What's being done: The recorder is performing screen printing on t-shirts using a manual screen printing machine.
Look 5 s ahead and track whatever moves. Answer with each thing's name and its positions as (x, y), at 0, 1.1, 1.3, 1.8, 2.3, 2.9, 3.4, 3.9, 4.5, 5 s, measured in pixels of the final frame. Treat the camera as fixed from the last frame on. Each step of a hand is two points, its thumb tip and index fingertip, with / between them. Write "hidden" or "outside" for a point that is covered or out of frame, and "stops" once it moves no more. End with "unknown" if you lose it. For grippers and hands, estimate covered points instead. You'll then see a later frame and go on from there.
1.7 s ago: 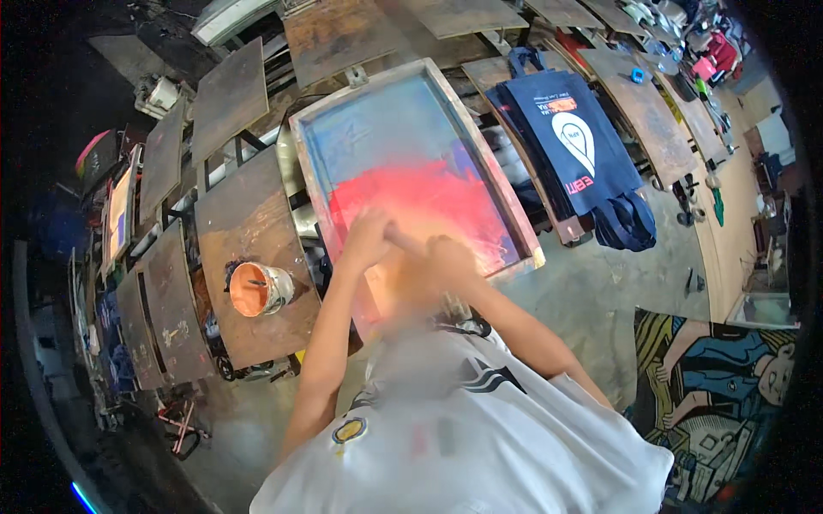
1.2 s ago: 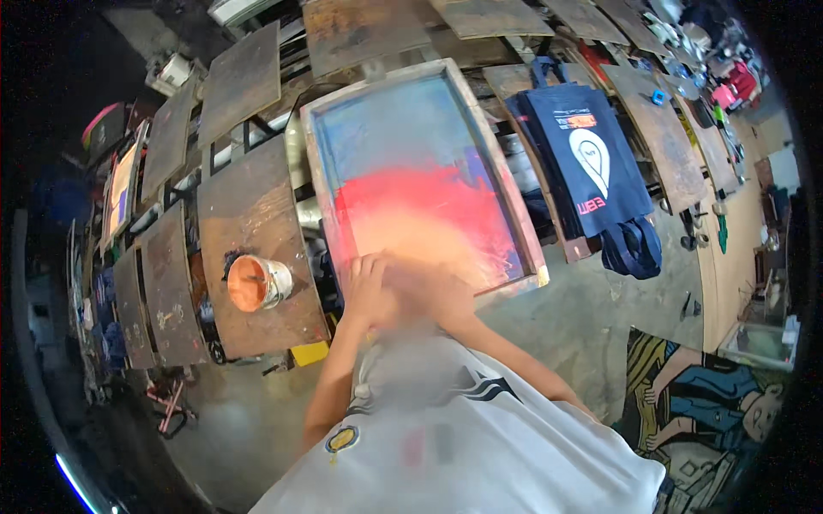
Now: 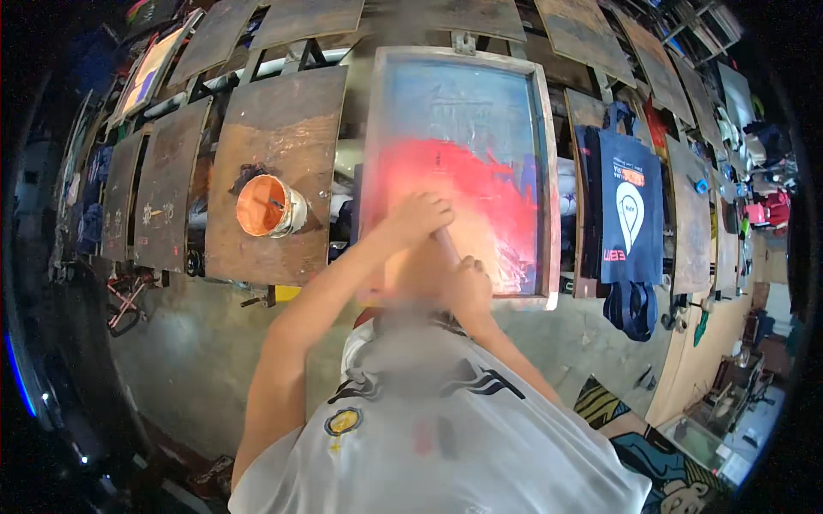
wooden-handled squeegee: (444, 247) (410, 267) (417, 251) (412, 281) (414, 240) (410, 270) (436, 287) (407, 243) (450, 275) (422, 231)
left hand: (430, 233)/(445, 221) (388, 260)/(392, 245) (393, 250)/(395, 233) (386, 291)/(386, 275) (392, 250)/(388, 231) (390, 285)/(389, 271) (417, 304)/(418, 288) (387, 255)/(384, 240) (430, 306)/(433, 283) (400, 245)/(395, 226)
right hand: (456, 271)/(464, 271) (433, 271)/(442, 268) (439, 267)/(447, 258) (439, 285)/(439, 278) (441, 244)/(442, 241) (436, 268)/(437, 262) (467, 293)/(467, 277) (438, 239)/(433, 230) (478, 286)/(475, 272) (452, 228)/(443, 214)

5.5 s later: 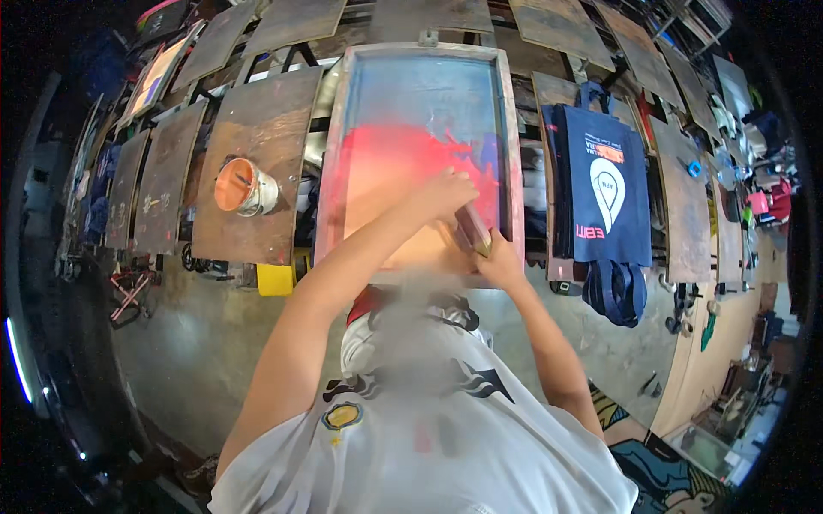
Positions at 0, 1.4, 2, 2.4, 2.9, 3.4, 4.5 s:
wooden-handled squeegee: (471, 227) (451, 221) (403, 210) (394, 237) (385, 212) (389, 239) (379, 254)
left hand: (450, 220)/(467, 200) (434, 211)/(453, 197) (379, 211)/(392, 187) (377, 256)/(382, 225) (368, 230)/(365, 203) (373, 262)/(365, 234) (355, 266)/(358, 253)
right hand: (476, 251)/(488, 238) (446, 245)/(472, 225) (416, 233)/(425, 215) (418, 255)/(423, 230) (397, 229)/(407, 207) (411, 256)/(412, 234) (401, 258)/(401, 251)

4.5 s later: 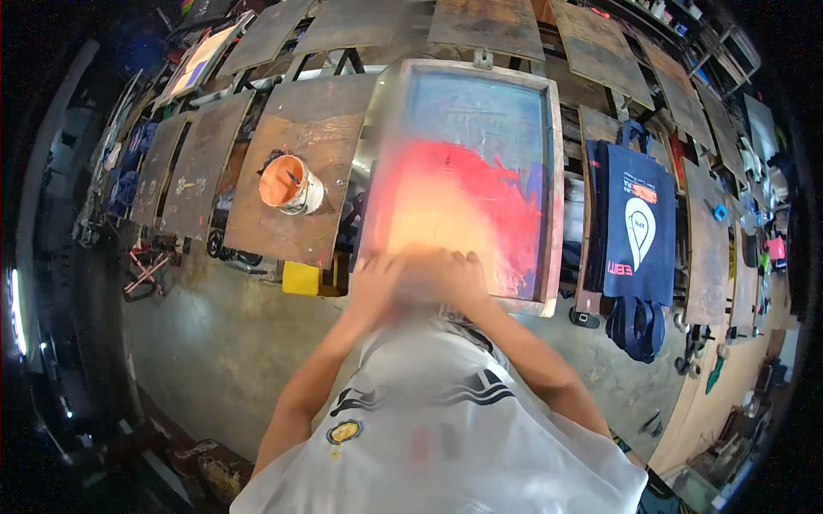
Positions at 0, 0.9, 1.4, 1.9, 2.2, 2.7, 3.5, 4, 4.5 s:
left hand: (394, 278)/(399, 266) (393, 287)/(399, 274) (392, 284)/(400, 274) (389, 271)/(397, 259) (387, 256)/(396, 243) (385, 253)/(396, 242) (388, 280)/(398, 270) stops
right hand: (441, 276)/(442, 270) (441, 285)/(440, 278) (443, 290)/(440, 277) (438, 279)/(435, 269) (437, 262)/(437, 250) (435, 267)/(436, 259) (436, 286)/(436, 274) stops

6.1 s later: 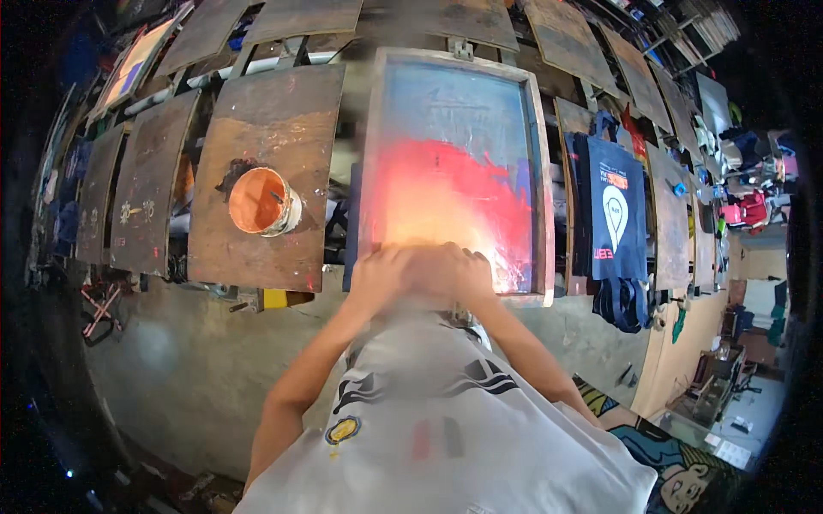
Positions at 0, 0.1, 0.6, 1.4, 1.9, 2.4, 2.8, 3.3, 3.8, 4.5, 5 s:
wooden-handled squeegee: (426, 262) (425, 254) (417, 211) (419, 224) (433, 279) (543, 222) (554, 242) (536, 248) (532, 251) (536, 249) (539, 249)
left hand: (399, 271)/(406, 254) (404, 265)/(407, 248) (390, 216)/(397, 200) (393, 227)/(399, 211) (405, 280)/(412, 268) (490, 196)/(473, 179) (513, 242)/(504, 220) (484, 254)/(468, 227) (478, 254)/(457, 227) (482, 246)/(463, 219) (484, 252)/(464, 223)
right hand: (447, 267)/(443, 258) (451, 258)/(447, 252) (442, 216)/(441, 209) (448, 226)/(446, 219) (457, 282)/(458, 272) (541, 261)/(536, 250) (556, 277)/(554, 268) (542, 282)/(541, 270) stops

